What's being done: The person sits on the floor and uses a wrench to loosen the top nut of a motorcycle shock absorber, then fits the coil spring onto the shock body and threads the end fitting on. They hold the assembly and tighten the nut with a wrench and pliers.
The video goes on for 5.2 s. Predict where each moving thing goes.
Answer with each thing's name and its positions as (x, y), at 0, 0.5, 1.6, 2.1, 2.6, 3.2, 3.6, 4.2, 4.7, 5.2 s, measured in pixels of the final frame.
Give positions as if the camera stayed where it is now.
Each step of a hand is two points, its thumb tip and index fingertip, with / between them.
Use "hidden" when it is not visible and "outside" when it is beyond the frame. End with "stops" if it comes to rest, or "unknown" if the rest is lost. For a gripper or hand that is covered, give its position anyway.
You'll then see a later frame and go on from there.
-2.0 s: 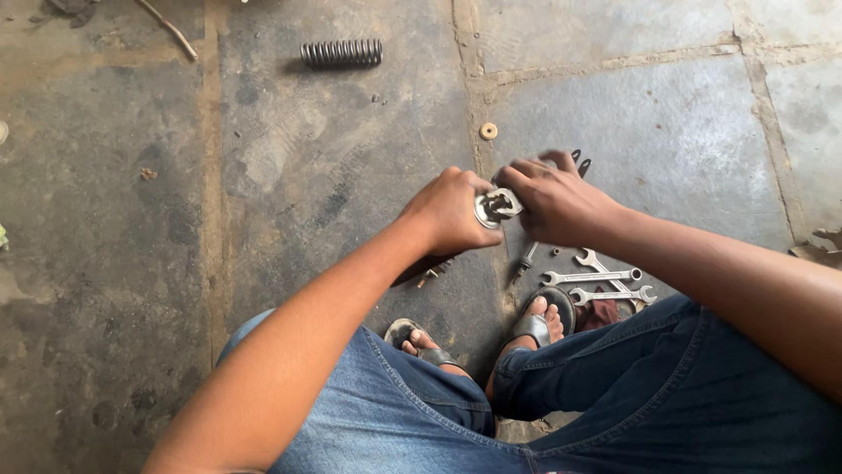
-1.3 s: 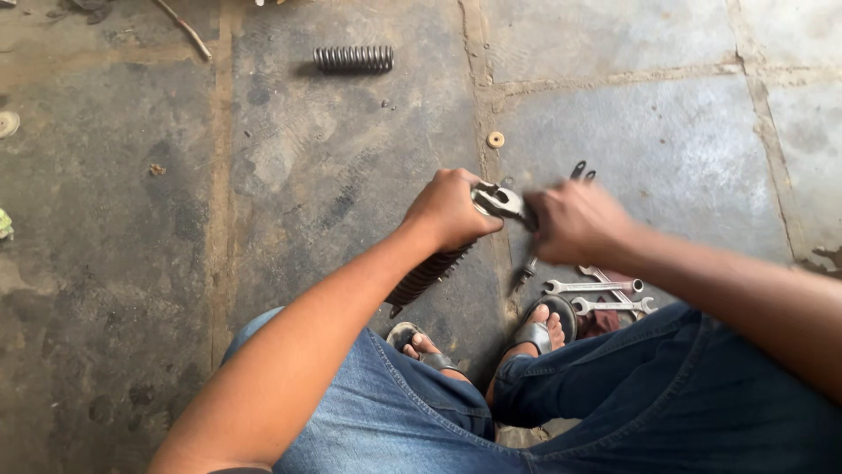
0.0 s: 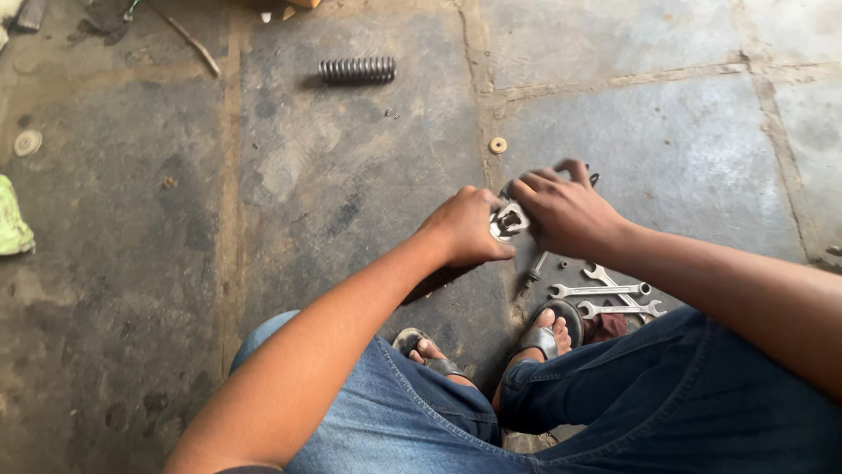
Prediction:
large shock absorber with black coil spring: (450, 273) (452, 277) (450, 276) (450, 272) (451, 280) (451, 278) (457, 284) (455, 258) (504, 248) (636, 269)
red-handled pliers: (537, 207) (539, 202) (544, 211) (544, 215) (542, 214) (547, 226) (549, 228) (573, 217) (641, 238) (591, 341)
left hand: (510, 249)/(498, 211) (516, 250)/(507, 227) (507, 244)/(498, 230) (509, 238)/(497, 226) (509, 256)/(498, 241) (514, 249)/(499, 234) (517, 257)/(504, 247) (512, 219)/(493, 211) (559, 237)/(561, 211) (710, 327)/(694, 263)
right hand: (532, 222)/(522, 198) (535, 219)/(521, 187) (537, 230)/(526, 202) (545, 227)/(540, 214) (540, 232)/(523, 204) (546, 240)/(535, 218) (543, 238)/(531, 210) (558, 242)/(543, 214) (597, 259)/(596, 225) (551, 305)/(555, 274)

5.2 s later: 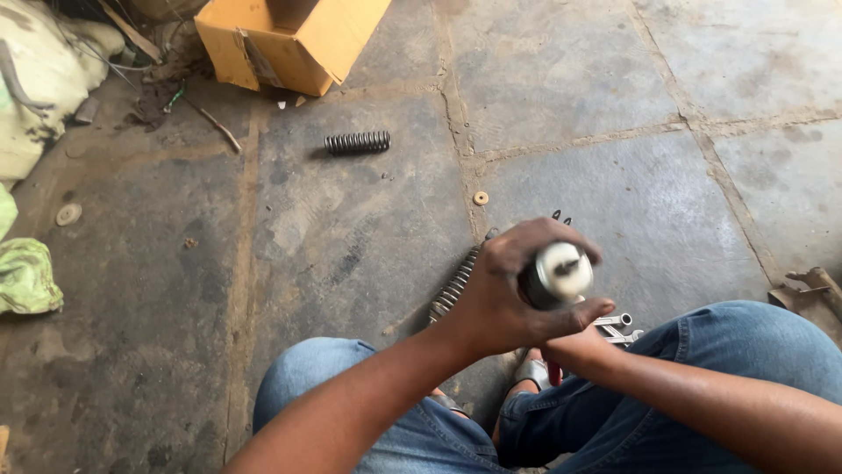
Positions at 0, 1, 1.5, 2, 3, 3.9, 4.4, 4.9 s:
large shock absorber with black coil spring: (553, 279) (455, 224) (479, 265) (466, 248) (487, 271) (480, 258) (398, 286) (478, 250)
red-handled pliers: (554, 362) (552, 203) (549, 238) (535, 249) (542, 246) (535, 246) (533, 281) (538, 262)
left hand: (608, 318)/(591, 271) (485, 226)/(482, 208) (499, 287)/(502, 267) (494, 271)/(493, 247) (498, 300)/(501, 274) (497, 278)/(490, 265) (488, 263)/(482, 257) (491, 270)/(487, 259)
right hand: (516, 331)/(519, 305) (572, 240)/(530, 177) (561, 238)/(514, 208) (543, 266)/(516, 219) (545, 249)/(500, 214) (544, 259)/(518, 232) (536, 300)/(537, 277) (539, 279)/(534, 248)

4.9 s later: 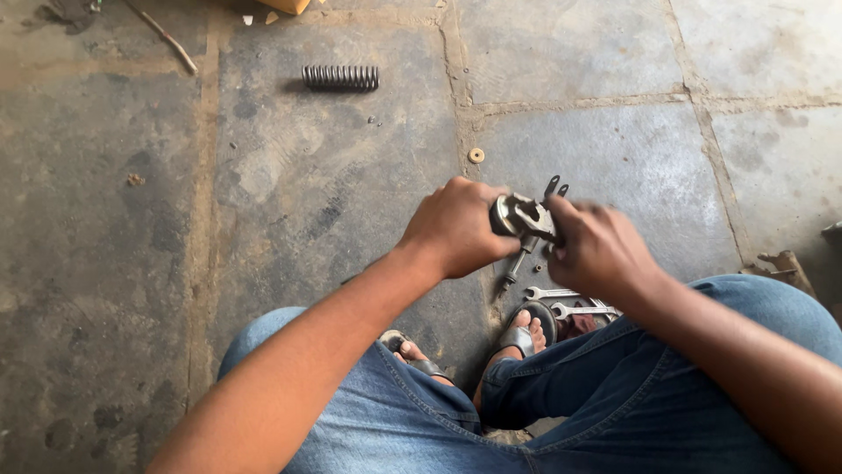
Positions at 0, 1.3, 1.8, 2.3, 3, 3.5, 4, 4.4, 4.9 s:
large shock absorber with black coil spring: (497, 217) (497, 249) (438, 266) (426, 261) (423, 273) (427, 276) (429, 277) (431, 273) (435, 284)
red-handled pliers: (558, 234) (543, 227) (538, 218) (526, 234) (523, 224) (523, 217) (526, 228) (535, 247) (526, 239)
left hand: (511, 241)/(506, 227) (509, 276)/(507, 254) (498, 260)/(497, 239) (493, 233)/(488, 214) (491, 238)/(486, 216) (473, 281)/(476, 251) (480, 282)/(484, 258) (499, 243)/(497, 226) (480, 296)/(487, 271)
right hand: (557, 252)/(555, 218) (547, 228)/(528, 196) (532, 222)/(526, 187) (521, 246)/(528, 229) (528, 232)/(513, 205) (520, 218)/(476, 181) (528, 231)/(504, 201) (540, 265)/(536, 235) (528, 246)/(509, 220)

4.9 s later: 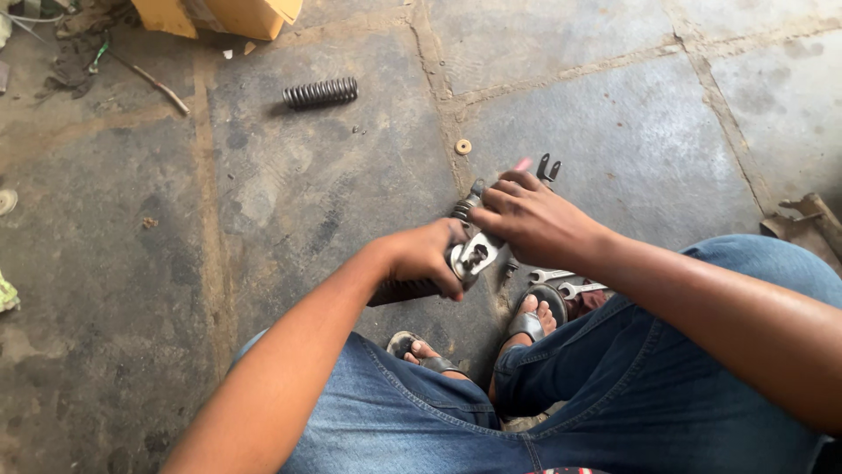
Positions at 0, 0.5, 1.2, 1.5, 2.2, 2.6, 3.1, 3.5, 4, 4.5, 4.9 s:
large shock absorber with black coil spring: (414, 287) (418, 282) (420, 287) (391, 255) (459, 230) (459, 227) (425, 287) (461, 249) (406, 249) (396, 245) (457, 220)
red-handled pliers: (497, 230) (509, 229) (502, 226) (512, 290) (511, 262) (506, 282) (500, 223) (510, 228) (511, 231) (508, 244) (505, 253)
left hand: (460, 293)/(466, 267) (469, 271)/(470, 251) (468, 278)/(467, 262) (470, 252)/(463, 241) (473, 254)/(469, 236) (474, 241)/(464, 232) (477, 275)/(471, 256) (473, 275)/(471, 254) (471, 248)/(467, 236) (469, 224)/(457, 227) (477, 231)/(464, 226)
right hand: (501, 237)/(476, 214) (515, 247)/(490, 213) (499, 241)/(482, 208) (506, 308)/(524, 298) (510, 283)/(515, 258) (501, 294)/(521, 280) (511, 229)/(493, 210) (522, 240)/(504, 209) (522, 243)/(519, 221) (512, 256)/(525, 241) (501, 269)/(516, 250)

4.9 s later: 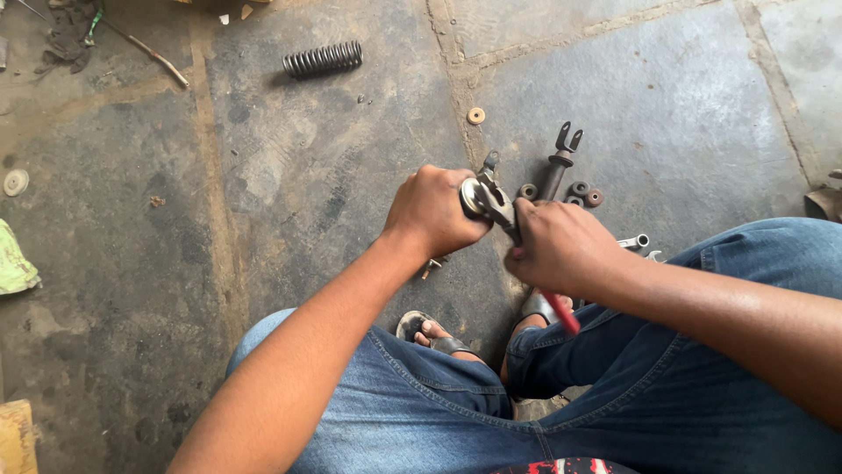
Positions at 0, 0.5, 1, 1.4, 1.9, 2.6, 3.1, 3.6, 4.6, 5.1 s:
large shock absorber with black coil spring: (467, 199) (478, 240) (485, 253) (430, 245) (426, 237) (418, 195) (374, 164) (374, 158) (441, 200) (487, 129)
red-handled pliers: (518, 234) (529, 203) (551, 217) (555, 226) (554, 225) (579, 190) (501, 232) (529, 234) stops
left hand: (489, 211)/(475, 206) (512, 276)/(491, 248) (521, 277)/(500, 250) (516, 283)/(498, 249) (512, 268)/(497, 230) (423, 114)/(419, 128) (337, 71)/(340, 79) (240, 48)/(255, 54) (305, 76)/(317, 91) (286, 78)/(367, 64)
right hand: (515, 252)/(531, 231) (526, 198)/(508, 174) (550, 213)/(546, 204) (560, 227)/(528, 197) (563, 234)/(532, 199) (548, 178)/(553, 174) (453, 212)/(463, 184) (471, 256)/(462, 216) (536, 303)/(535, 277) (636, 109)/(625, 111)

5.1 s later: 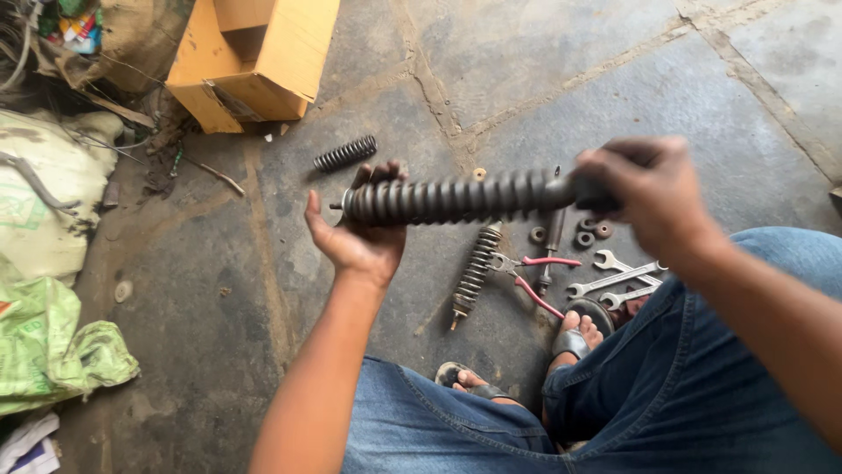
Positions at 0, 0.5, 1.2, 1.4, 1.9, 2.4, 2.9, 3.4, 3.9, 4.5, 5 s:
large shock absorber with black coil spring: (467, 200) (535, 207) (528, 207) (522, 209) (509, 210) (455, 226) (419, 237) (396, 255) (384, 287) (415, 279) (436, 301)
left hand: (308, 191)/(366, 169) (317, 186)/(441, 166) (380, 198)/(452, 179) (378, 196)/(443, 188) (356, 189)/(410, 183) (263, 197)/(312, 174) (274, 211)/(337, 203) (234, 238)/(311, 219) (205, 292)/(302, 267) (322, 276)/(329, 229) (350, 346)/(345, 293)
right hand: (587, 163)/(584, 164) (724, 77)/(650, 137) (688, 88)/(624, 130) (679, 95)/(616, 136) (633, 144)/(605, 151) (581, 245)/(570, 209) (531, 278)/(527, 232) (531, 295)/(528, 253) (535, 324)/(517, 295) (542, 322)/(522, 284) (555, 329)/(538, 306)

